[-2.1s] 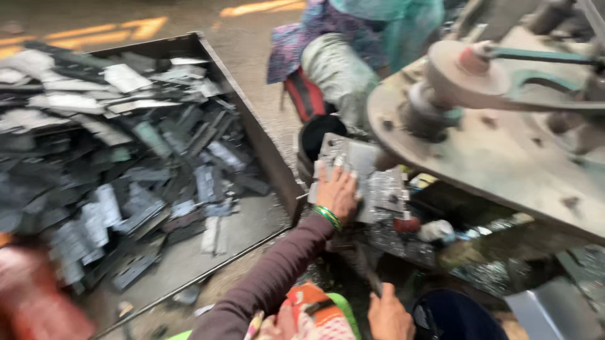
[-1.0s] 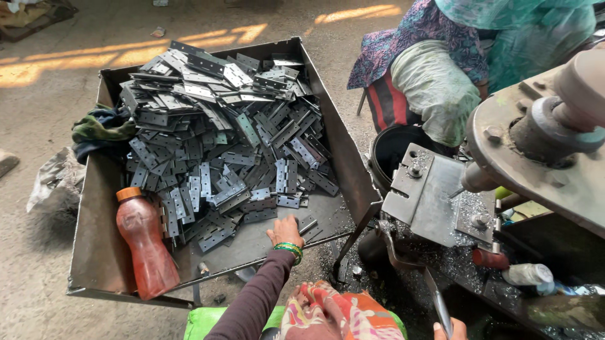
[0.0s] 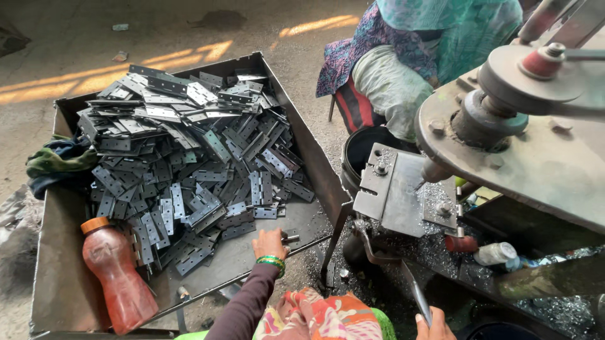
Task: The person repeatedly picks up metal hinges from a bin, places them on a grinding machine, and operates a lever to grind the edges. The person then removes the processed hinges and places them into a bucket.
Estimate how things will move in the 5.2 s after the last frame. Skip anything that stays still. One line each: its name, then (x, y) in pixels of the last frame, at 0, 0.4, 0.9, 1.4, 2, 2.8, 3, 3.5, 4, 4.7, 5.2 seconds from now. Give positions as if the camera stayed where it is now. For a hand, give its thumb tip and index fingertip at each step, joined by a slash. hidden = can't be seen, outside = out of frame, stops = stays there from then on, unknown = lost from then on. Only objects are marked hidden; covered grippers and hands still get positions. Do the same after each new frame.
metal lever handle: (418, 295) (421, 296) (416, 294) (417, 301) (414, 298) (414, 295) (407, 299) (411, 292) (383, 278) (405, 289) (405, 294)
steel hinge: (287, 239) (288, 238) (287, 241) (327, 225) (397, 211) (399, 204) (404, 195) (402, 198) (378, 192) (398, 188) (402, 183)
left hand: (288, 247)/(282, 234) (283, 244)/(287, 220) (286, 248)/(285, 232) (328, 226)/(319, 212) (406, 242)/(405, 203) (393, 225)/(392, 207) (393, 220)/(397, 196) (389, 222)/(393, 200) (363, 213)/(370, 189) (379, 206)/(391, 189) (381, 197)/(391, 189)
right hand: (421, 312)/(429, 302) (422, 308)/(433, 298) (418, 306)/(429, 296) (417, 320)/(427, 310) (413, 322)/(429, 315) (417, 327)/(429, 319) (409, 322)/(424, 318) (411, 315)/(422, 314) (392, 292)/(404, 292) (405, 313)/(417, 311) (407, 321)/(420, 318)

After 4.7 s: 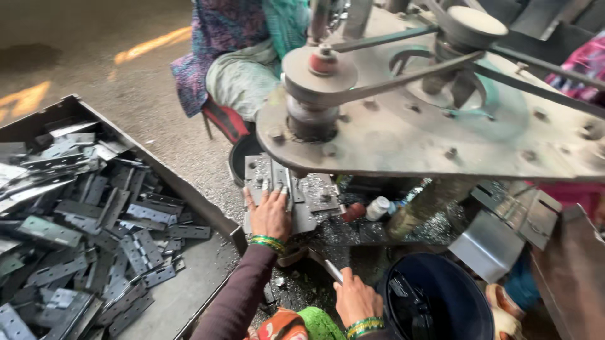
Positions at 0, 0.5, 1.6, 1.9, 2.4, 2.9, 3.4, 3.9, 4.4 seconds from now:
steel hinge: (285, 186) (287, 180) (305, 222) (302, 200) (300, 204) (293, 199) (294, 191) (290, 180) (289, 171)
left hand: (279, 208)/(282, 188) (277, 199)/(283, 187) (294, 236)/(301, 219) (304, 207)/(292, 198) (306, 220)/(289, 200) (295, 220)/(286, 201) (287, 213)/(286, 195) (287, 203)/(287, 187) (286, 192)/(286, 182)
right hand: (338, 288)/(346, 281) (342, 293)/(350, 284) (343, 284)/(351, 274) (344, 285)/(352, 275) (345, 285)/(356, 272) (345, 302)/(353, 287) (345, 304)/(351, 287) (343, 298)/(349, 285) (344, 291)/(352, 281)

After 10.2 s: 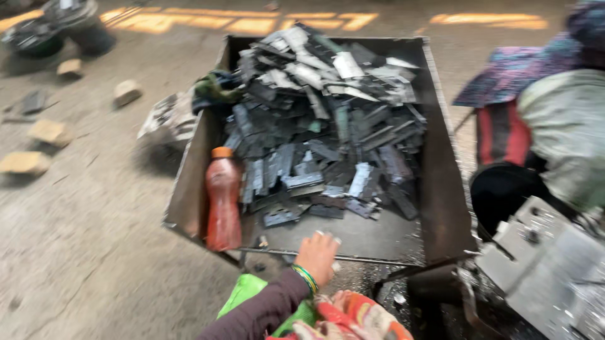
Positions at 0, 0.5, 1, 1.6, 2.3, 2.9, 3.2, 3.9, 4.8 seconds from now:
steel hinge: (303, 183) (302, 183) (356, 214) (351, 231) (492, 285) (531, 291) (525, 287) (526, 285) (532, 284)
left hand: (336, 267)/(336, 242) (312, 200)/(310, 180) (345, 220)/(349, 212) (345, 226)/(341, 218) (455, 269)/(481, 273) (512, 321)/(518, 280) (499, 301)/(518, 274) (490, 290)/(510, 276) (494, 295)/(512, 277)

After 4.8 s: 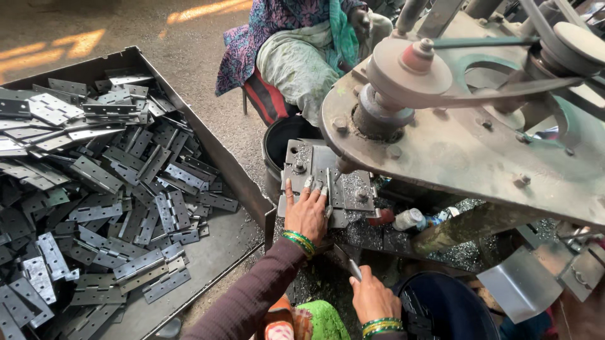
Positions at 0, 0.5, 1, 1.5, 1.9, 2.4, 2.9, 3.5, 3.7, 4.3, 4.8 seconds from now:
metal lever handle: (351, 265) (351, 267) (348, 273) (343, 276) (342, 275) (350, 267) (351, 263) (352, 264) (344, 275) (344, 277) (351, 270)
steel hinge: (327, 190) (327, 189) (326, 188) (326, 186) (326, 175) (325, 172) stops
left hand: (318, 212)/(320, 193) (322, 212)/(321, 189) (319, 209)/(319, 189) (318, 205)/(321, 187) (319, 196)/(320, 183) (316, 189)/(320, 180) (318, 194)/(320, 187) (315, 187)/(319, 184) (317, 189)/(319, 186) (320, 185)/(319, 176) (316, 190)/(317, 177)
right hand: (354, 281)/(363, 275) (356, 286)/(363, 281) (354, 291)/(363, 284) (346, 297)/(358, 282) (347, 290)/(358, 279) (354, 286)/(364, 282) (355, 279)/(365, 277) (355, 279)/(364, 274) (349, 293)/(360, 284) (350, 296)/(361, 284) (357, 290)/(366, 280)

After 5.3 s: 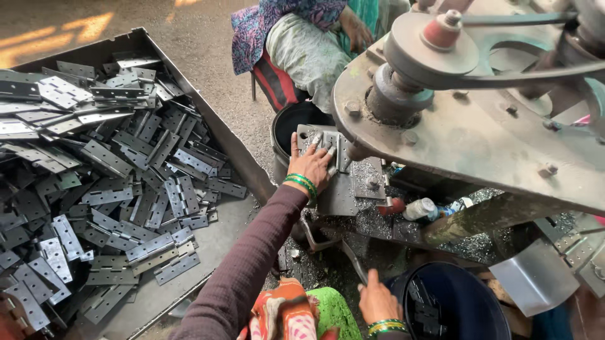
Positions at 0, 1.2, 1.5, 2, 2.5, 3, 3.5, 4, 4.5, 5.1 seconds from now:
steel hinge: (336, 153) (335, 191) (340, 196) (339, 185) (337, 186) (334, 181) (338, 176) (337, 175) (336, 169) (336, 160)
left hand: (327, 169)/(330, 149) (341, 213)/(336, 191) (336, 218)/(334, 193) (329, 211)/(329, 186) (338, 213)/(331, 185) (335, 202)/(324, 180) (326, 200)/(329, 181) (328, 197)/(327, 183) (324, 188)/(327, 181) (327, 176)/(329, 175)
right hand: (361, 285)/(370, 276) (363, 276)/(371, 269) (362, 270)/(372, 266) (359, 278)/(370, 270) (356, 284)/(367, 272) (355, 287)/(364, 277) (360, 279)/(373, 269) (365, 273)/(374, 266) (366, 279)/(375, 272) (367, 278)/(375, 271)

